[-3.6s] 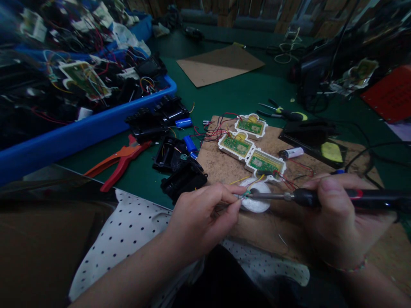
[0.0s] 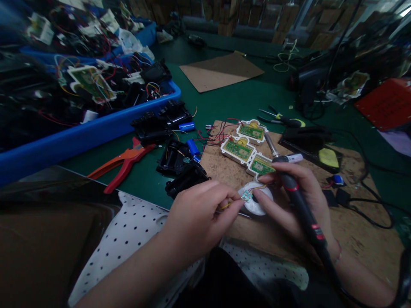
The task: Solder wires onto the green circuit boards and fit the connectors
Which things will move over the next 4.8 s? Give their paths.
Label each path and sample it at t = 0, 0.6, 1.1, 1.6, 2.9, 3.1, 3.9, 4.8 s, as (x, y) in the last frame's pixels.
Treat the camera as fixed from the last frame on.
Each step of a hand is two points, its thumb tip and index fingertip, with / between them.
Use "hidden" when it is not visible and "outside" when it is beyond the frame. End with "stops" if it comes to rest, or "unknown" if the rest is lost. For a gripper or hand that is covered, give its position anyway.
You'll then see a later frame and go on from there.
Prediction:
black and red soldering iron: (293, 192) (294, 193) (325, 194) hidden (318, 199) (318, 199) (322, 186) (293, 202)
left hand: (238, 203)/(238, 204) (239, 201)/(241, 206) (240, 204)/(242, 209) (240, 205)/(242, 211) (239, 206)/(244, 212) (240, 207)/(242, 213) (240, 207)/(243, 213) (238, 218)/(248, 208)
right hand: (258, 195)/(273, 167) (258, 194)/(273, 166) (287, 183)/(307, 158) unknown

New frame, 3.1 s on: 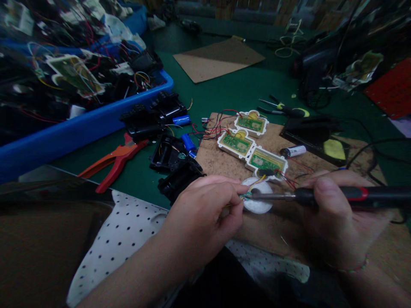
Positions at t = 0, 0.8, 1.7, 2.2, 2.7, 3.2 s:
black and red soldering iron: (324, 197) (329, 182) (296, 200) (296, 201) (294, 200) (293, 200)
left hand: (236, 205)/(239, 212) (237, 205)/(240, 212) (234, 219)/(245, 207) (218, 191)/(221, 192) (229, 196)/(230, 202) (233, 198)/(233, 200)
right hand: (312, 178)/(306, 192) (305, 181)/(303, 163) (258, 194)/(264, 170) stops

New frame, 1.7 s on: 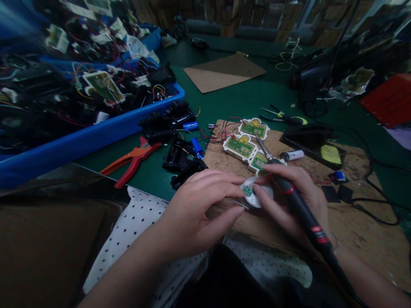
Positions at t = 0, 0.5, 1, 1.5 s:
left hand: (239, 208)/(248, 199) (225, 185)/(228, 186) (234, 191)/(235, 196) (238, 193)/(238, 194)

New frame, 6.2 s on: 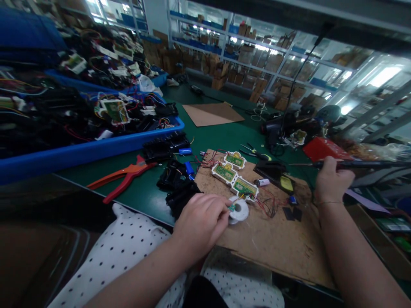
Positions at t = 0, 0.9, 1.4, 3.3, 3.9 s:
black and red soldering iron: (334, 164) (311, 169) stops
wired green circuit board in white housing: (245, 188) (245, 188) (278, 175) hidden hidden
left hand: (225, 214)/(227, 217) (220, 224)/(217, 207) (228, 163)/(221, 179) (172, 113)/(177, 119) (231, 184)/(222, 172)
right hand: (318, 156)/(316, 157) (270, 214)/(266, 210) (314, 140)/(303, 160) (238, 189)/(235, 180) (288, 212)/(291, 207)

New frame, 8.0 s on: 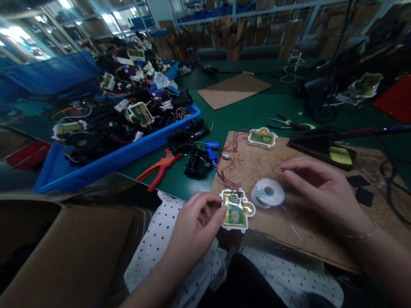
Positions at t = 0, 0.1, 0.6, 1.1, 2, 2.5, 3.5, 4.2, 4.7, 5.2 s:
left hand: (224, 210)/(223, 206) (226, 206)/(227, 205) (226, 207)/(229, 209) (234, 224)/(242, 219) (228, 201)/(229, 204) (242, 211)/(252, 208) (227, 197)/(229, 196) (227, 198)/(230, 196) (226, 198)/(228, 196) (247, 197)/(250, 199)
right hand: (285, 175)/(282, 170) (285, 175)/(282, 171) (284, 176)/(283, 172) (286, 177)/(284, 172) (286, 177)/(285, 173) (285, 177)/(283, 172) (279, 185)/(276, 181) (249, 208)/(239, 199) (253, 216)/(243, 210) (274, 227)/(260, 219)

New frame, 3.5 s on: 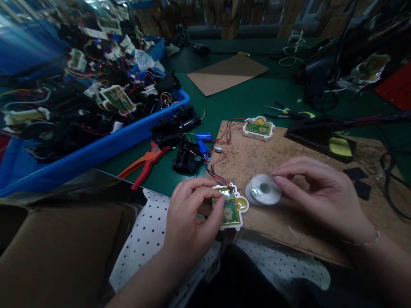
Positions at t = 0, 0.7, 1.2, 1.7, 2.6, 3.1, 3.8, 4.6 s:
wired green circuit board in white housing: (231, 208) (227, 211) (225, 210) (229, 212) (237, 205) (232, 205) (238, 205) hidden
left hand: (218, 196)/(220, 196) (218, 197)/(221, 195) (217, 198)/(219, 196) (240, 197)/(243, 200) (246, 201)/(249, 205) (245, 197)/(246, 199) (251, 200)/(253, 205) (251, 199)/(253, 204)
right hand: (277, 181)/(274, 177) (243, 208)/(231, 198) (247, 218)/(235, 210) (269, 229)/(255, 222) (286, 205)/(280, 194) (266, 194)/(258, 188) (265, 192)/(260, 188) (273, 191)/(267, 183)

